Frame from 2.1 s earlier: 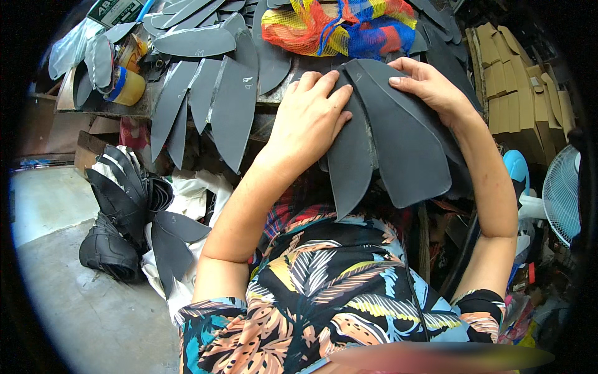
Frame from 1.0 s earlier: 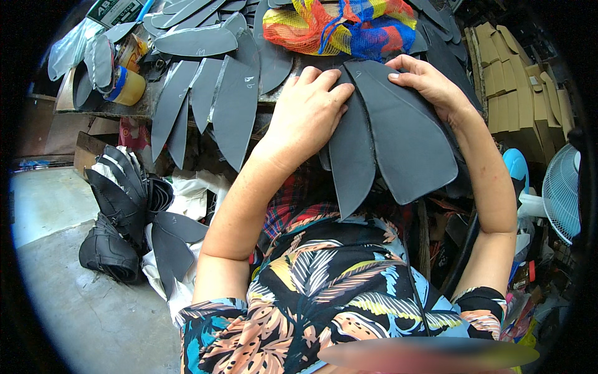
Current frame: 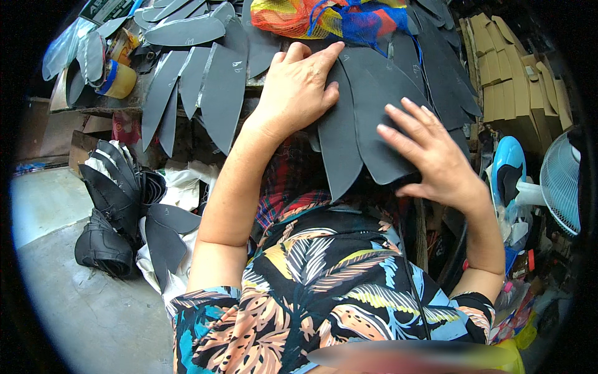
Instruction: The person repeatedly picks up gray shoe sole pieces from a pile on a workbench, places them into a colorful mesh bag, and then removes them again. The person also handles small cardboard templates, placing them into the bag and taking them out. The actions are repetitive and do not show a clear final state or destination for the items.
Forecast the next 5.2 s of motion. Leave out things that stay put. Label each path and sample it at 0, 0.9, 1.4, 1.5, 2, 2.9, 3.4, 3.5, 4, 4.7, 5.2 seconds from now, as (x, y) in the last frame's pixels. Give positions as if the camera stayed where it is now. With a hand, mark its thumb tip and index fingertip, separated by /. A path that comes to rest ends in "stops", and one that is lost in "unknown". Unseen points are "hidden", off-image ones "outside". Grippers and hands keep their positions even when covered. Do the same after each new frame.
joined gray shoe pieces: (372, 112) (375, 109) (366, 105) (360, 116) (364, 117) (372, 110) (356, 106) (350, 107) (375, 103) (369, 87) (366, 91)
colorful mesh bag: (329, 19) (329, 19) (329, 19) (329, 19) (329, 19) (329, 19) (329, 19) (329, 19) (329, 19) outside outside
left hand: (332, 83)/(340, 45) (329, 86)/(347, 67) (310, 91)/(294, 67) (305, 97)/(307, 86) (339, 108)/(336, 88) (360, 128)/(341, 84) (351, 134)/(331, 92) (346, 133)/(327, 92) (313, 98)/(290, 47) outside unknown
right hand: (407, 180)/(385, 125) (407, 143)/(393, 121) (421, 135)/(411, 114) (417, 142)/(406, 122) (417, 137)/(394, 123) (409, 150)/(392, 136) (412, 150)/(400, 130) (415, 152)/(405, 131) (429, 124)/(413, 110) (421, 115)/(407, 104) (418, 121)/(403, 108)

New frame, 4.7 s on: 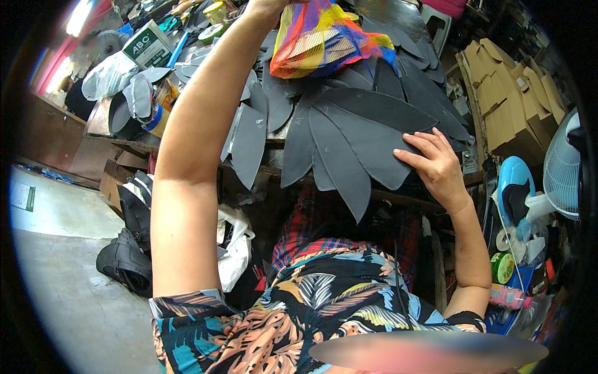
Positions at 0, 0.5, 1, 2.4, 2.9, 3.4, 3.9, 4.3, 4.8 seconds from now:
joined gray shoe pieces: (364, 140) (363, 144) (364, 142) (367, 176) stops
colorful mesh bag: (322, 42) (318, 27) (343, 36) (372, 117) (361, 114) stops
stack of tan cardboard templates: hidden hidden hidden (370, 93) (370, 113) (369, 120) (359, 68) (348, 83) (344, 78)
left hand: outside outside outside (349, 90)/(357, 71) (324, 117)/(345, 107) (341, 141)/(338, 94) (331, 103)/(355, 72) (327, 126)/(340, 103) (328, 120)/(346, 84)
right hand: (415, 159)/(401, 150) (414, 165)/(399, 155) (413, 166)/(396, 155) (381, 93)/(388, 78) (396, 111)/(396, 96) (412, 109)/(407, 101) (390, 112)/(391, 97) (390, 134)/(385, 117) (385, 118)/(365, 106)

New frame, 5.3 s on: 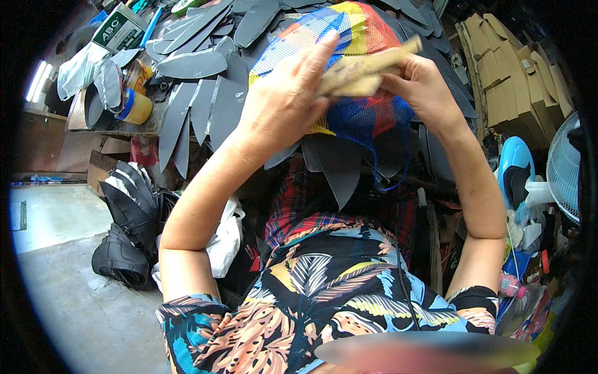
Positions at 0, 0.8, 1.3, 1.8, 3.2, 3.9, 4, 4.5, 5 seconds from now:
colorful mesh bag: (344, 70) (344, 68) (339, 66) (341, 69) (341, 69) (341, 69) (341, 69) (331, 56) (336, 70)
stack of tan cardboard templates: (360, 69) (291, 12) (295, 7) (300, 24) (321, 47) (292, 16) (291, 13) (275, 7) (279, 12)
brown cardboard template with writing: hidden hidden (329, 46) (354, 74) (355, 88) hidden hidden hidden hidden
left hand: (319, 92)/(330, 35) (286, 37)/(291, 7) (274, 44)/outside (276, 57)/(289, 11) (307, 86)/(315, 46) (285, 36)/(288, 3) (281, 33)/(281, 3) (277, 23)/(256, 19) (280, 31)/(275, 9)
right hand: (371, 76)/(364, 66) (369, 50)/(362, 20) (364, 67)/(360, 48) (393, 95)/(387, 82) (410, 85)/(401, 73) (356, 43)/(349, 39) (356, 40)/(351, 36) (341, 35)/(327, 22) (345, 62)/(326, 45)

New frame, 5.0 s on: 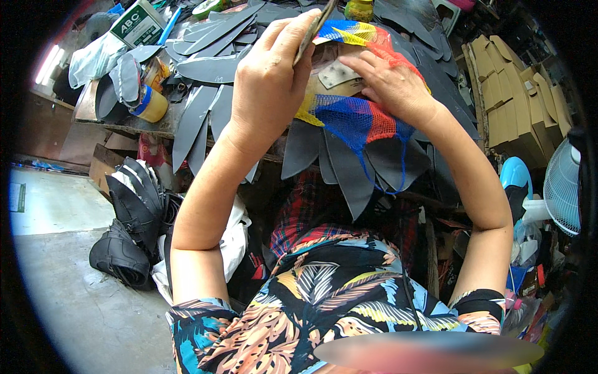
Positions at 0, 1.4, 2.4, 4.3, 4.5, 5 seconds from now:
colorful mesh bag: (353, 89) (361, 105) (354, 93) (353, 84) (353, 84) (356, 91)
stack of tan cardboard templates: (313, 30) (327, 42) (319, 47) (323, 43) (321, 41) (314, 40)
left hand: (312, 48)/(310, 26) (315, 65)/(323, 36) (307, 72)/(320, 29) (305, 49)/(296, 20) (307, 60)/(310, 21) (311, 63)/(316, 30)
right hand: (361, 81)/(346, 64) (378, 67)/(367, 41) (361, 99)/(353, 53) (356, 69)/(349, 59) (360, 78)/(351, 69) (361, 75)/(357, 67)

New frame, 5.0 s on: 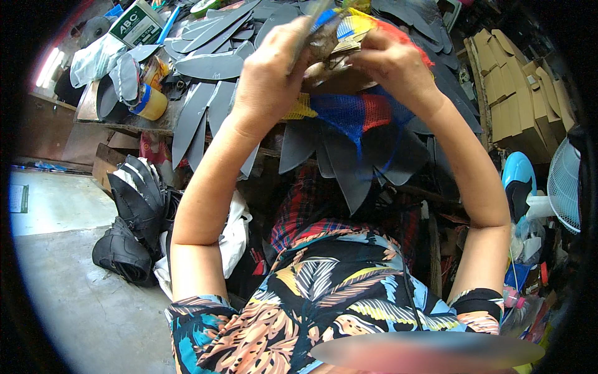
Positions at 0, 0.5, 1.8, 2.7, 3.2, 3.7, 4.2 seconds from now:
stack of tan cardboard templates: (308, 34) (299, 33) (290, 33) (311, 37) (294, 41) (317, 41) (287, 35)
left hand: (306, 57)/(309, 23) (295, 40)/(288, 28) (294, 43)/(288, 29) (301, 55)/(303, 18) (289, 51)/(281, 25) (308, 63)/(302, 22) (287, 52)/(278, 35)
right hand: (359, 67)/(353, 60) (334, 53)/(331, 28) (338, 52)/(326, 30) (354, 30)/(349, 17) (355, 47)/(334, 25) (351, 39)/(341, 30) (349, 15)/(347, 4)

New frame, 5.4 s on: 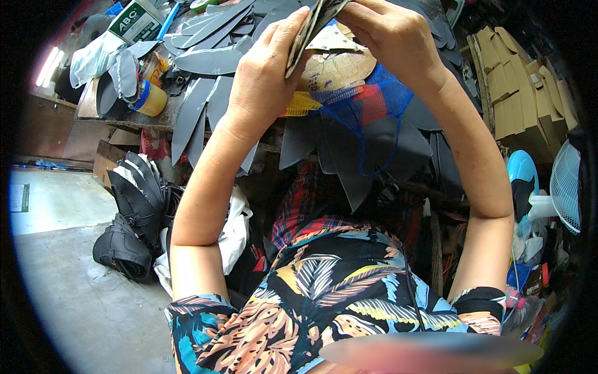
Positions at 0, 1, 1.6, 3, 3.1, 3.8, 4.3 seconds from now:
colorful mesh bag: (355, 84) (345, 75) (331, 71) stops
stack of tan cardboard templates: (311, 31) (284, 51) (286, 48) (282, 24) (297, 24) (290, 17) (328, 27)
left hand: (305, 51)/(295, 22) (294, 65)/(280, 46) (290, 67)/(271, 47) (286, 49)/(279, 11) (296, 51)/(291, 13) (293, 39)/(284, 6) (318, 50)/(308, 11)
right hand: (349, 20)/(343, 12) (353, 108)/(343, 100) (367, 101)/(330, 72) (348, 54)/(342, 40) (347, 47)/(342, 35) (312, 58)/(299, 32) (331, 18)/(323, 14)

